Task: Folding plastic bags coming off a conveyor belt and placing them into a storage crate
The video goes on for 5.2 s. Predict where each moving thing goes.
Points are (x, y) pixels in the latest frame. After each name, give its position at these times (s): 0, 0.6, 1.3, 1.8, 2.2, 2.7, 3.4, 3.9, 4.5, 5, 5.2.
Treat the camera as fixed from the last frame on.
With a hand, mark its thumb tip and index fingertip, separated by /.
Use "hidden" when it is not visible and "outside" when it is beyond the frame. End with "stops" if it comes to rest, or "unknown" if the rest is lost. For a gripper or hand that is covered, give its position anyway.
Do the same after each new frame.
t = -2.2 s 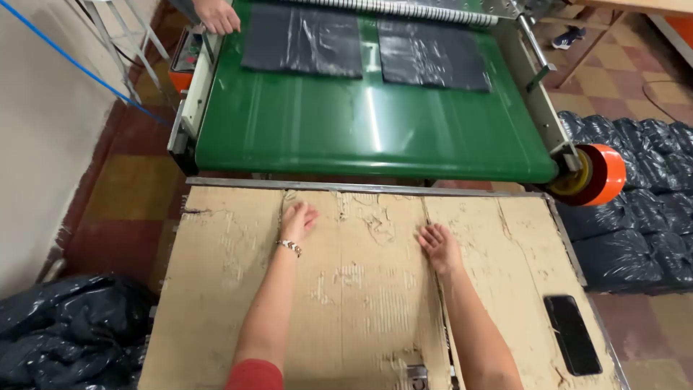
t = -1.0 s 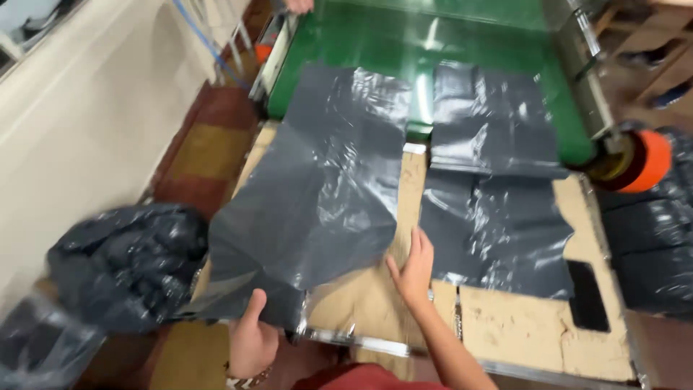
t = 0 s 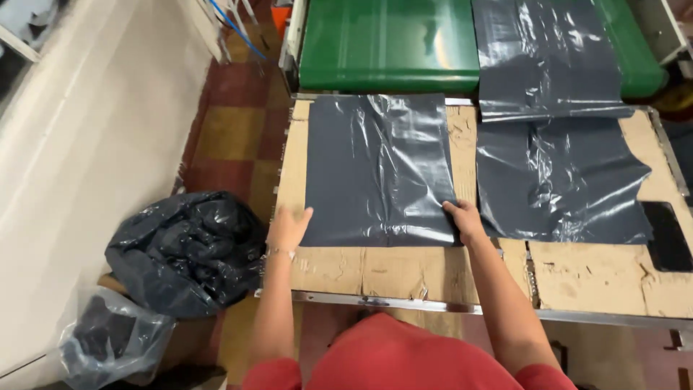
black plastic bag: (379, 170) (385, 165) (383, 171) (385, 202) (384, 206) (390, 232) (376, 232) stops
black plastic bag: (558, 119) (558, 119) (558, 119) (558, 119) (558, 119) (558, 119) (558, 119) (571, 137) (591, 137) (580, 157) (577, 156)
left hand: (313, 207)/(287, 206) (311, 218)/(303, 221) (384, 173)/(380, 162) (309, 158)/(306, 162) (343, 231)/(330, 208) (386, 293)/(379, 289) (336, 218)/(324, 216) (531, 254)/(526, 218) (538, 246)/(520, 212) (479, 236)/(487, 225) (487, 251)/(484, 238)
right hand: (442, 201)/(446, 201) (455, 209)/(455, 213) (420, 128)/(431, 105) (443, 220)/(441, 213) (452, 253)/(443, 215) (375, 305)/(376, 288) (467, 252)/(457, 248) (622, 179)/(661, 166) (643, 163)/(653, 140) (645, 200)/(647, 193) (631, 193)/(629, 185)

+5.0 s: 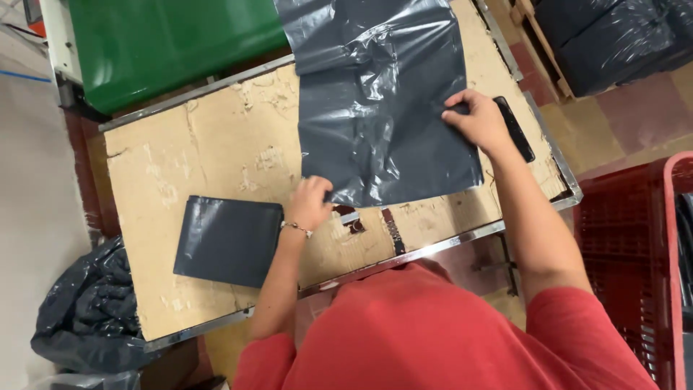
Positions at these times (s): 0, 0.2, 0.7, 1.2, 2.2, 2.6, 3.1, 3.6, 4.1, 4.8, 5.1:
black plastic bag: (379, 92) (374, 90) (385, 60) (407, 200) (380, 144) (398, 172) (394, 173) (406, 184) (437, 172) (304, 189) (293, 202)
left hand: (328, 204)/(330, 191) (342, 215)/(339, 201) (302, 144)/(301, 137) (286, 312)/(298, 272) (376, 124)/(367, 101) (300, 116)/(331, 115) (338, 186)/(320, 167) (407, 222)/(391, 218) (384, 151)/(371, 156) (199, 233)/(182, 234) (193, 237)/(181, 238)
right hand: (446, 116)/(448, 107) (423, 118)/(417, 112) (474, 69)/(474, 62) (606, 272)/(600, 248) (411, 59)/(427, 52) (442, 109)/(444, 100) (478, 175)/(463, 165) (401, 239)/(393, 227) (454, 192)/(445, 198) (312, 225)/(313, 215) (283, 243)/(283, 235)

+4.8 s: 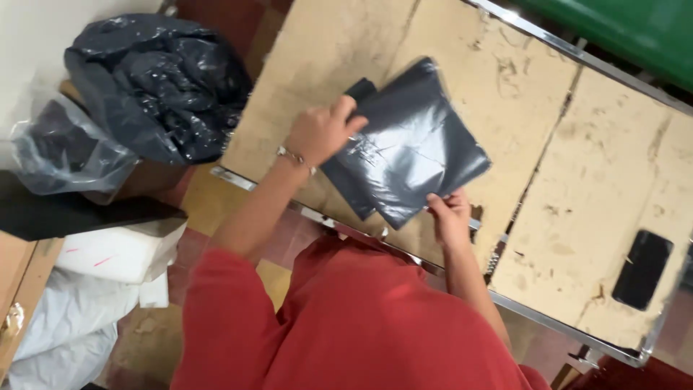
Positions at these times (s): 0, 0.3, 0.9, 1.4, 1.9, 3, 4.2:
black plastic bag: (412, 143) (375, 140) (381, 136) (398, 177) outside outside hidden
left hand: (369, 123)/(353, 109) (335, 111)/(321, 100) (364, 140)/(347, 96) (386, 152)/(393, 135) (540, 291)/(546, 280) outside (480, 338)/(479, 330)
right hand: (431, 194)/(440, 187) (393, 184)/(400, 178) (334, 195)/(350, 156) (422, 181)/(464, 140) outside outside outside

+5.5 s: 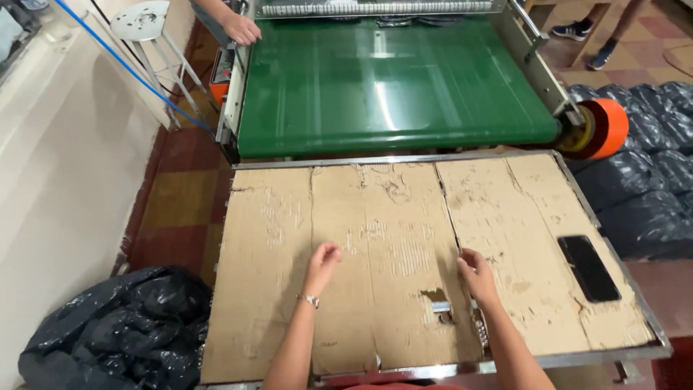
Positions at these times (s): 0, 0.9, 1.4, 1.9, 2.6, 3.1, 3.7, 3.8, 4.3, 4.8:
black plastic bag: hidden (326, 85) (327, 141) (305, 293) (333, 249) (335, 249) (333, 251) (332, 252) (346, 286) (336, 292)
left hand: (338, 251)/(338, 247) (307, 162)/(315, 165) (295, 241)/(297, 233) unknown
right hand: (458, 259)/(463, 249) (462, 150)/(446, 160) (401, 261)/(405, 244) (400, 310)/(401, 307) (404, 283)/(410, 281) (405, 265)/(416, 253) (360, 197)/(362, 169) (363, 196)/(363, 181) (409, 296)/(409, 293) (334, 281)/(335, 254)

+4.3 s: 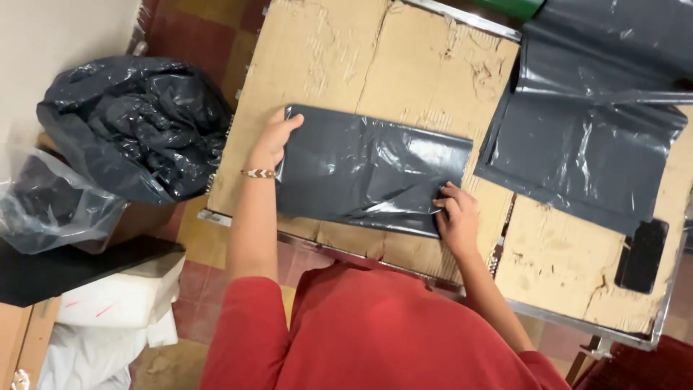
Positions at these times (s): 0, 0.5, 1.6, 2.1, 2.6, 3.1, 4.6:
black plastic bag: (374, 171) (361, 178) (389, 199) (345, 188) stops
black plastic bag: (590, 114) (590, 114) (590, 114) (574, 106) (581, 93) (615, 94) (504, 161)
left hand: (300, 114)/(295, 105) (382, 170)/(380, 138) (338, 176)/(336, 172) (425, 176)/(427, 157) (516, 201)/(528, 165) (508, 171)/(524, 161) (463, 116)/(453, 110)
right hand: (436, 207)/(438, 206) (364, 164)/(377, 133) (413, 230)/(403, 226) (587, 193)/(606, 193) (613, 180)/(628, 186) outside (612, 125)/(620, 130)

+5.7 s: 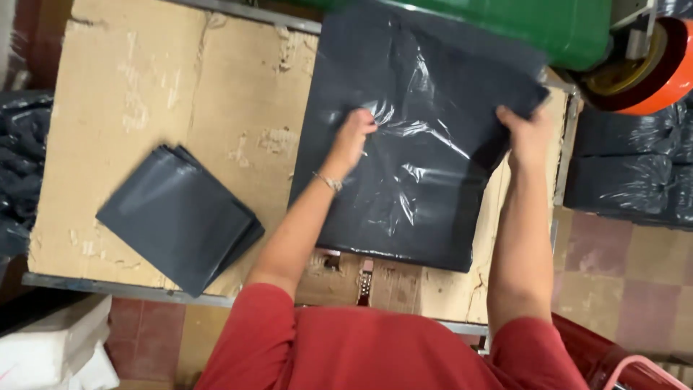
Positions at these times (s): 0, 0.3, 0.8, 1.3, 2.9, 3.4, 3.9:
black plastic bag: (406, 141) (386, 192) (383, 189) (389, 193) (463, 277) (189, 213) (217, 205)
left hand: (360, 115)/(371, 116) (290, 115)/(315, 126) (294, 218)/(308, 196) (307, 240)/(304, 231) (395, 277)/(391, 267) (137, 192)/(118, 185) (194, 172)/(172, 157)
right hand: (495, 110)/(508, 95) (478, 221)/(476, 219) (456, 247)/(461, 227) (451, 265)/(450, 256) (426, 277)/(438, 266) (227, 250)/(234, 242) (233, 248)/(250, 235)

